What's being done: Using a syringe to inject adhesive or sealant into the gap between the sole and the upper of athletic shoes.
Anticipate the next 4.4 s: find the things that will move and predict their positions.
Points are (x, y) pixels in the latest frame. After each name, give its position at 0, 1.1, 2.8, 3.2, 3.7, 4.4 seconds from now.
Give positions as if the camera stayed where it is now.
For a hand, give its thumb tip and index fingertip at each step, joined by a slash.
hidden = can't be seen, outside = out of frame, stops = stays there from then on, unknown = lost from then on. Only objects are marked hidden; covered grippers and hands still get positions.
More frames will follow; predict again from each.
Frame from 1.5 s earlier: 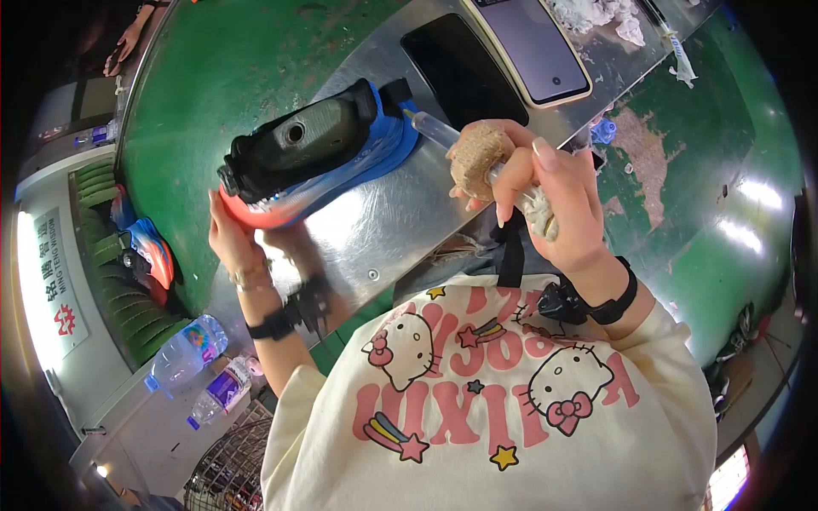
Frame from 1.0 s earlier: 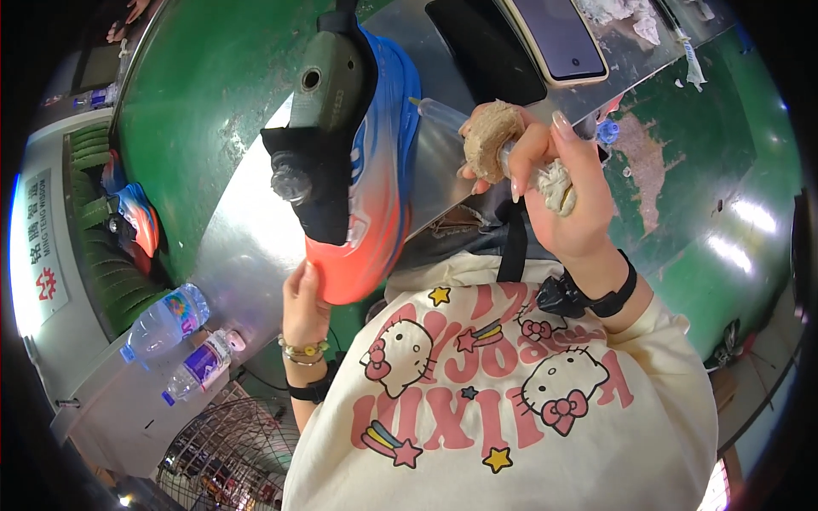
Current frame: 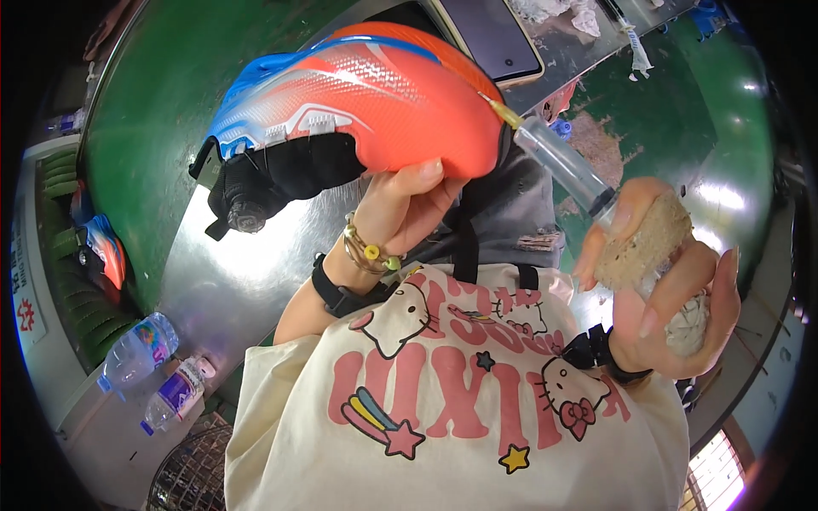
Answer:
glue syringe with beige rubber block: (611, 211) (581, 180) (609, 59) (590, 39) stops
coral and blue athletic shoe: (358, 121) (358, 2) (68, 210) stops
left hand: (429, 165)/(445, 110) (415, 17)/(446, 32) (278, 250)/(250, 223) (276, 248)/(250, 222) unknown
right hand: (737, 249)/(651, 340) (689, 295)/(588, 299) (629, 76)/(595, 83) (599, 56)/(572, 60) (593, 52)/(572, 58) (593, 51)/(572, 61)

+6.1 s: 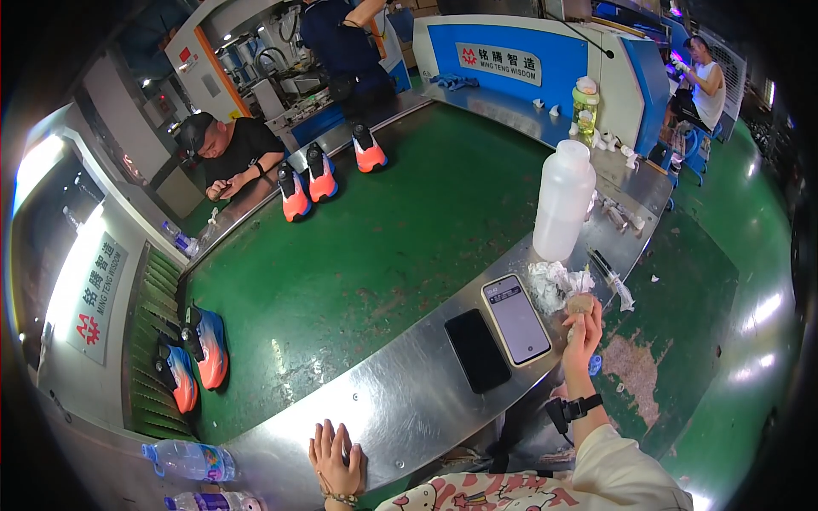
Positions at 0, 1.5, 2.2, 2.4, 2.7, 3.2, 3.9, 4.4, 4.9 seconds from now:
glue syringe with beige rubber block: (579, 303) (579, 303) (580, 303) (580, 303) (580, 304) (579, 304) (579, 305) (579, 306) (580, 325)

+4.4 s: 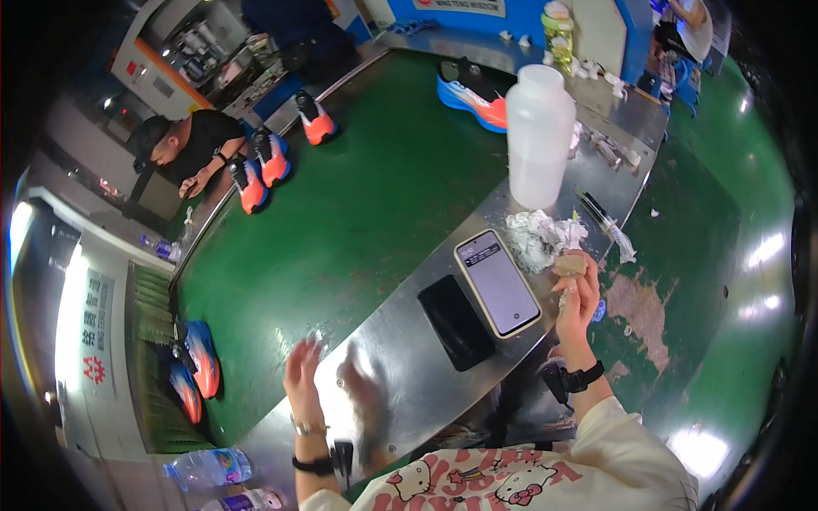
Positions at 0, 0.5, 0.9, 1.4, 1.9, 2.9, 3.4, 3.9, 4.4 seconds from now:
glue syringe with beige rubber block: (570, 263) (573, 287) (571, 320) (582, 306) (572, 298) (518, 433) (471, 408) (437, 409) (461, 414)
coral and blue athletic shoe: (473, 98) (473, 98) (455, 93) (369, 270) (347, 429) (294, 467) (332, 395) (333, 378) (337, 380)
left hand: (307, 357)/(304, 341) (491, 132)/(500, 131) (470, 100)/(472, 107) (324, 339)/(344, 326) (304, 482)/(312, 467) (381, 451)/(345, 361) (291, 399)/(276, 310) (243, 344)/(246, 295) (237, 307)/(255, 289)
right hand: (572, 281)/(559, 287) (580, 314)/(562, 321) (598, 341)/(572, 366) (612, 328)/(580, 346) (601, 309)/(573, 328) (615, 475)/(574, 504) (546, 430)/(518, 468) (493, 404)/(473, 446) (506, 407)/(494, 443)

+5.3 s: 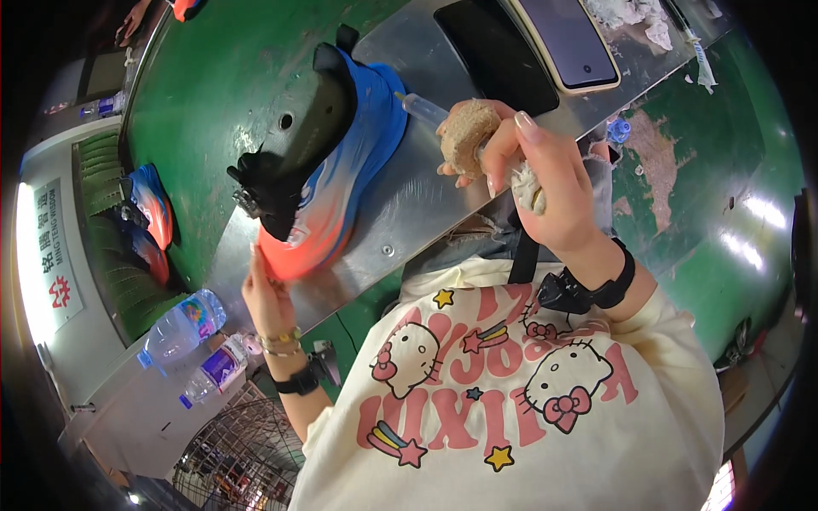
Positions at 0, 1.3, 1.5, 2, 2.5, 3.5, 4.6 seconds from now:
glue syringe with beige rubber block: (463, 135) (665, 232) (661, 216) (625, 218) (752, 191) (675, 75) (657, 38)
coral and blue athletic shoe: (322, 160) (430, 120) (433, 108) (383, 54) (301, 47) (149, 203) (149, 203)
left hand: (251, 251)/(268, 246) (506, 153)/(511, 107) (508, 130)/(507, 87) (431, 43)/(467, 38) (324, 40)/(365, 27) (328, 265)/(299, 242) (331, 255)/(295, 235)
right hand: (532, 126)/(494, 188) (759, 287)/(687, 344) (755, 284)/(674, 332) (723, 348)/(619, 341) (772, 316)/(716, 281) (697, 99)/(663, 102) (660, 43)/(647, 33)

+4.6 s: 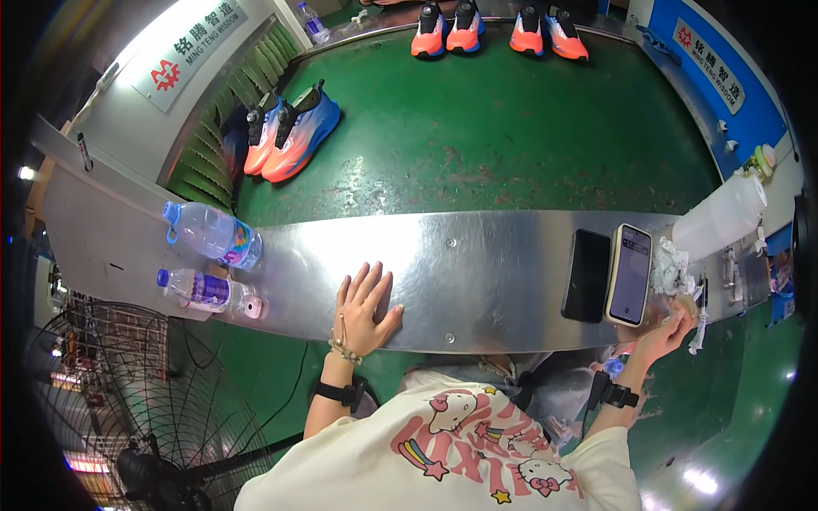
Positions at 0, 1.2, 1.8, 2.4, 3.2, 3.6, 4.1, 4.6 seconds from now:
right hand: (680, 312)/(677, 303) (669, 316)/(661, 310) stops

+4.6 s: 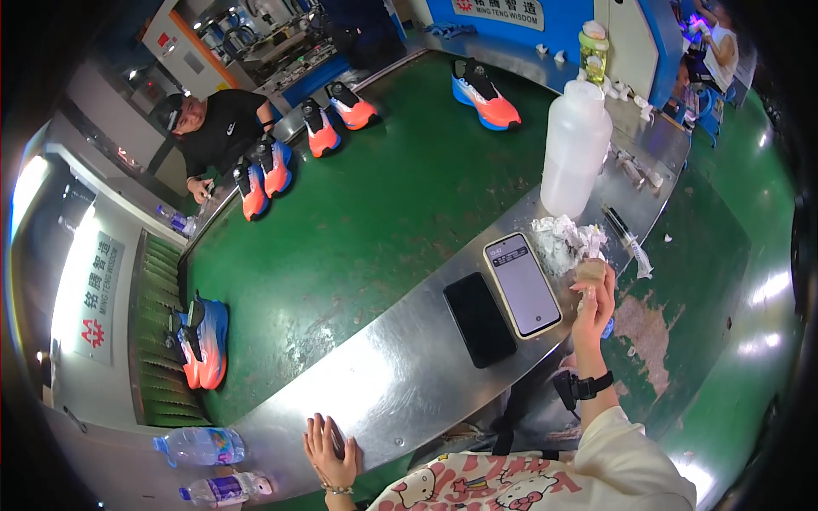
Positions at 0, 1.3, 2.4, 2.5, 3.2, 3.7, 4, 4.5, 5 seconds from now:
glue syringe with beige rubber block: (589, 271) (595, 291) (534, 410) (533, 423) (509, 412) (457, 385) (445, 386) (467, 406) (460, 382)
coral and blue athletic shoe: (486, 96) (474, 149) (291, 474) (307, 464) (358, 394) (339, 361) (343, 357) (351, 365) (359, 358)
left hand: (351, 443)/(327, 421) (421, 185)/(419, 186) (336, 406)/(302, 341) (349, 413)/(313, 346) (359, 425)/(325, 315) (282, 339)/(273, 278) (260, 300)/(265, 289) (250, 279)/(267, 291) (267, 321)/(279, 320)
right hand: (589, 288)/(577, 287) (603, 321)/(580, 318) (679, 433)/(569, 477) (671, 450)/(571, 488) (610, 441)/(552, 484) (533, 390)/(497, 438) (512, 377)/(478, 428) (515, 399)/(496, 438) (501, 375)/(479, 414)

